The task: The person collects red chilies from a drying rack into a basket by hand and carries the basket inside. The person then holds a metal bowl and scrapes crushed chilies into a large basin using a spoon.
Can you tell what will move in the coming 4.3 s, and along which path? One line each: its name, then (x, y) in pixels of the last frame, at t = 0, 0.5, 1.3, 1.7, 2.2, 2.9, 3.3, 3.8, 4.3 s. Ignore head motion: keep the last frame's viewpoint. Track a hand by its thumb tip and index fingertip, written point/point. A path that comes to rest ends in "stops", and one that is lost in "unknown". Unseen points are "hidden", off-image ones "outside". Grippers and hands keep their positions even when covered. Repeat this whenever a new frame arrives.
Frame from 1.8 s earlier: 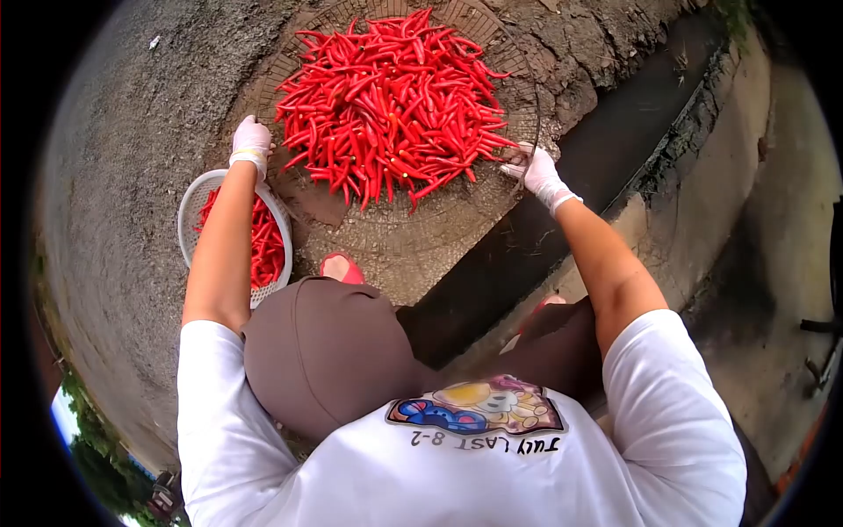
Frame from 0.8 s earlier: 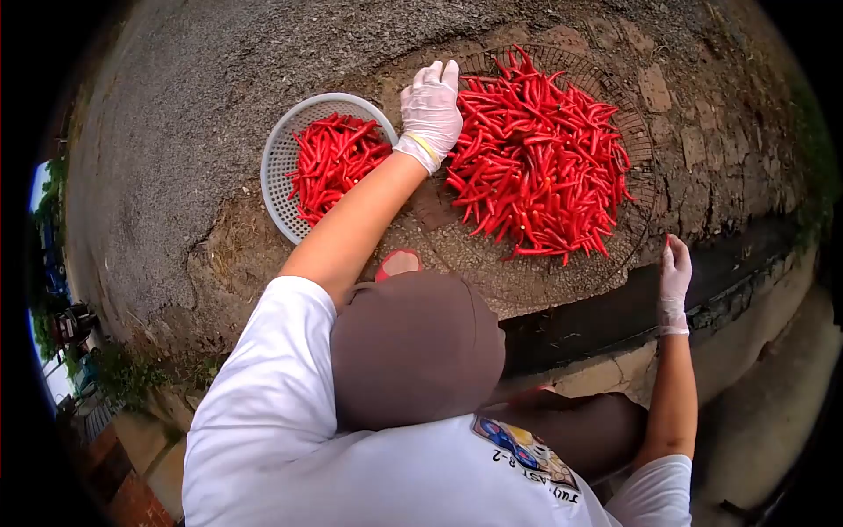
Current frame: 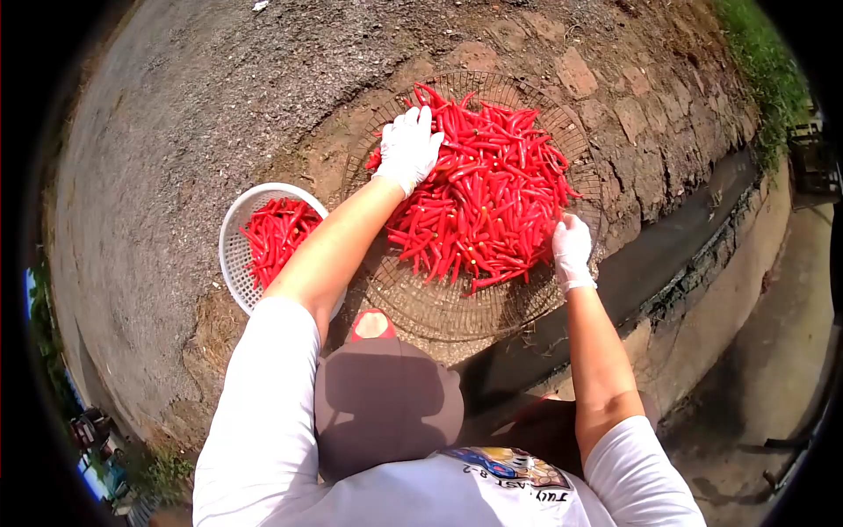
handful of red chilies: hidden hidden hidden hidden hidden (480, 211) (484, 214) (498, 210) (475, 179)
left hand: (439, 135)/(426, 109) (425, 127)/(432, 104) (425, 114)/(427, 106) (426, 121)/(422, 121) (421, 142)/(423, 133) (497, 183)/(470, 147) (499, 186)/(479, 154) (509, 182)/(494, 149) (471, 170)/(447, 127)

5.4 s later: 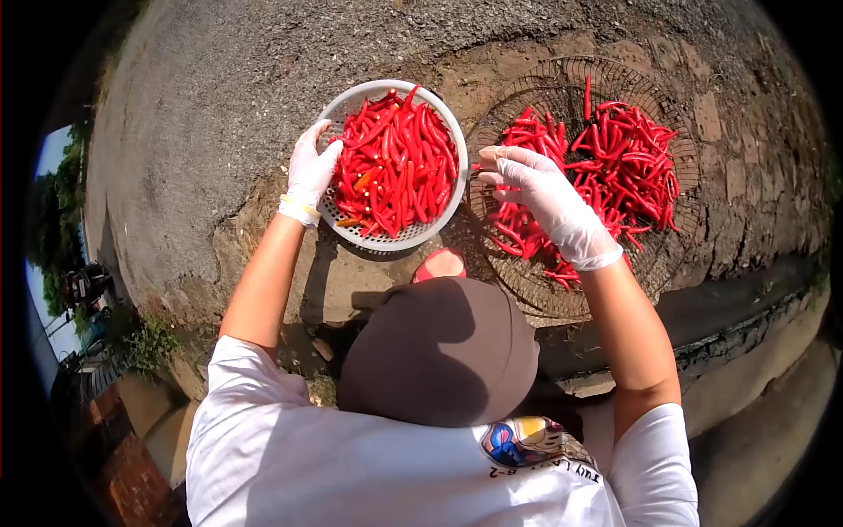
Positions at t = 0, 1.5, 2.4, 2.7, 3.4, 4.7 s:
handful of red chilies: hidden (568, 215) (607, 210) (629, 206) (366, 148) (387, 157)
left hand: (337, 145)/(327, 123) (568, 183)/(560, 139) (620, 213)/(611, 178) (638, 215)/(619, 165) (363, 141)/(355, 115) (312, 172)/(294, 152)
right hand: (499, 160)/(485, 153) (570, 255)/(623, 223) (594, 236)/(627, 203) (611, 240)/(645, 197) (379, 190)/(394, 126) (513, 223)/(508, 215)

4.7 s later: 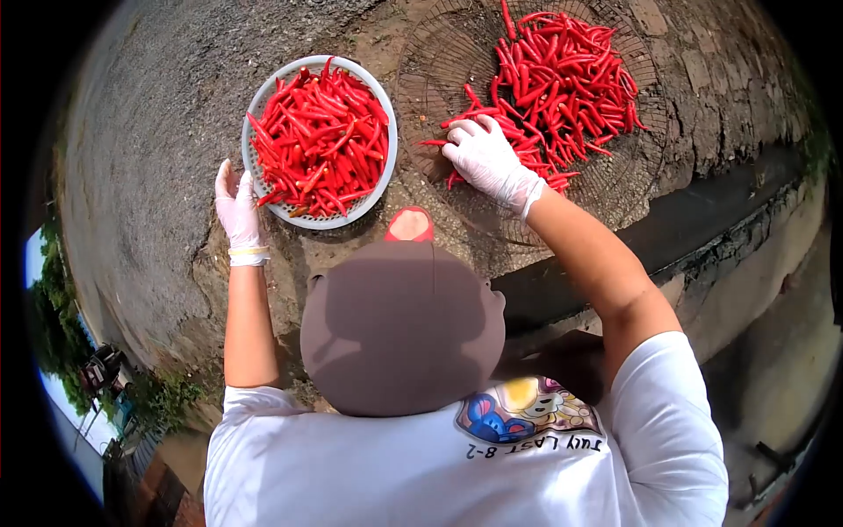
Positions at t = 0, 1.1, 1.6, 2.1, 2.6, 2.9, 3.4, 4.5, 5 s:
left hand: (247, 172)/(227, 160) (309, 225)/(325, 217) (315, 217)/(328, 214) (315, 216)/(327, 218) (309, 219)/(312, 223) (315, 222)/(313, 227) (308, 245)/(305, 247) outside unknown
right hand: (461, 159)/(454, 152) (554, 157)/(542, 136) (558, 179)/(548, 170) (574, 203)/(587, 202) (545, 184)/(550, 176) (504, 178)/(530, 166) (519, 172)/(531, 163) (650, 485)/(649, 478) outside

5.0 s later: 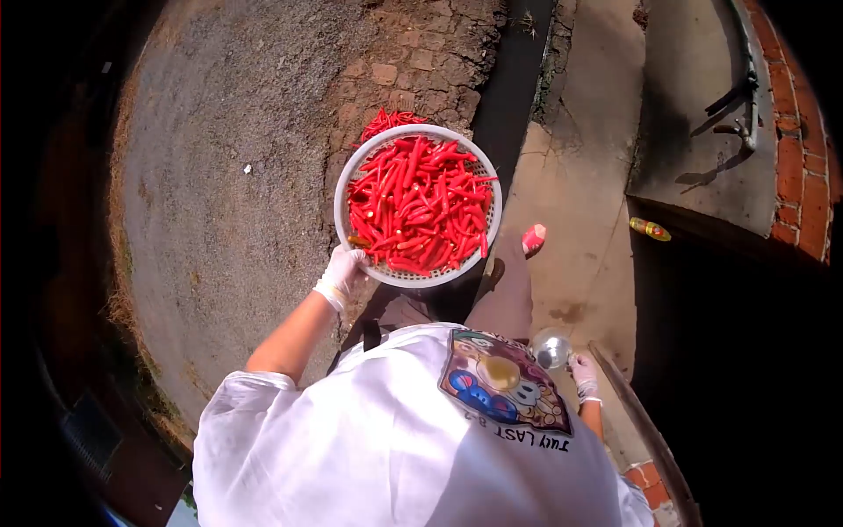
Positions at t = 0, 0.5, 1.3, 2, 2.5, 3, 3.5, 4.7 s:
white plastic colander basket: (418, 206) (584, 299) (688, 356) (688, 375) (698, 390) (698, 431) (684, 463) (639, 509)
left hand: (363, 257)/(365, 254) (536, 315)/(536, 317) (682, 341)/(678, 342) (693, 368)/(689, 366) (709, 374)/(708, 374) (709, 414)/(708, 416) (693, 448)/(694, 447) (648, 503)/(647, 501)
right hand: (571, 357)/(569, 363) (594, 408)/(590, 406) (674, 399)/(664, 390) (658, 432)/(656, 426) (645, 436)/(645, 429) (691, 440)/(691, 437) (680, 472)/(675, 470) (635, 513)/(632, 513)

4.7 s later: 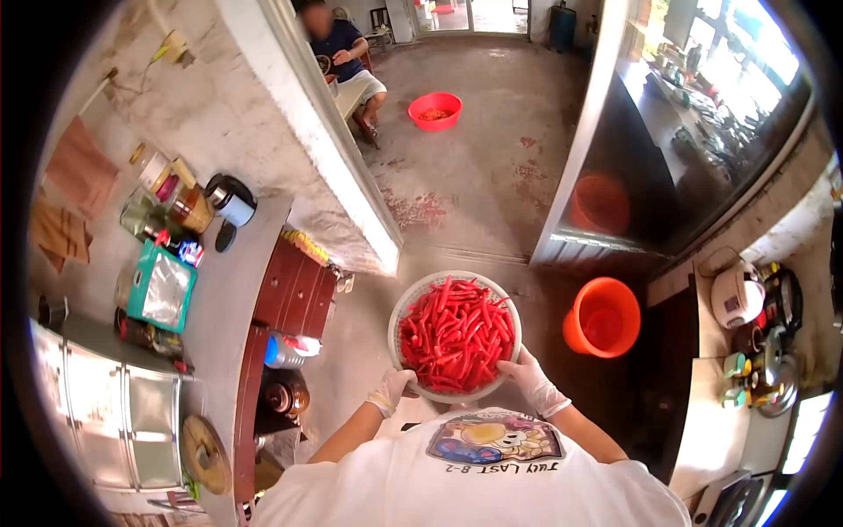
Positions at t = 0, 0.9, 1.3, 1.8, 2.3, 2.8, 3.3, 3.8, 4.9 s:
white plastic colander basket: (454, 336) (446, 132) (410, 100) (372, 106) (359, 119) (352, 122) stops
left hand: (413, 374)/(417, 379) (422, 153)/(425, 159) (394, 109)/(396, 114) (369, 109)/(371, 114) (354, 126)/(356, 126) (351, 130)/(352, 131) (350, 129)/(350, 131) (345, 126)/(343, 130) (310, 162)/(314, 162)
right hand: (499, 362)/(503, 339) (471, 127)/(471, 125) (432, 90)/(430, 90) (391, 85)/(388, 88) (375, 101)/(372, 104) (367, 105)/(365, 107) stops

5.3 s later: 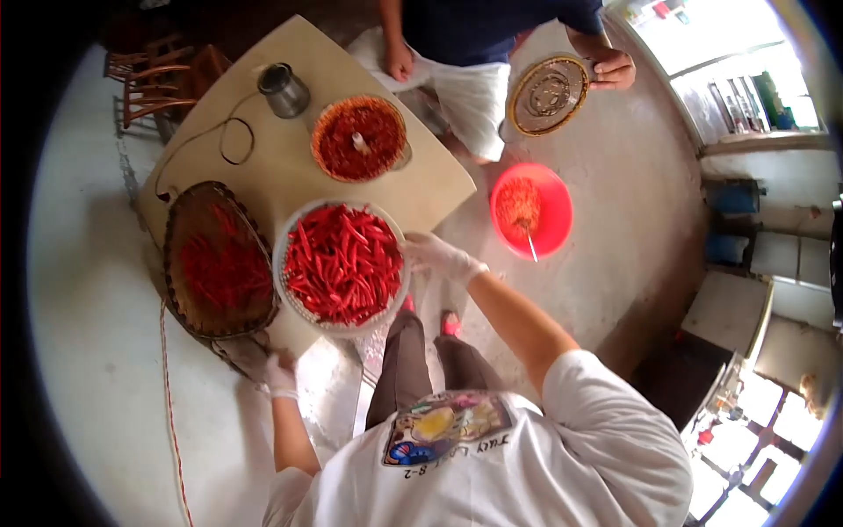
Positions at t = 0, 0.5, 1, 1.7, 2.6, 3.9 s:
left hand: (274, 351)/(278, 346) (408, 397)/(405, 388) (503, 425)/(502, 430) (420, 177)/(418, 173) (399, 167)/(402, 159) (402, 166)/(402, 158)
right hand: (400, 248)/(396, 243) (517, 367)/(510, 367) (581, 354)/(579, 355) (403, 140)/(405, 137) (361, 137)/(366, 133) (392, 128)/(383, 119)

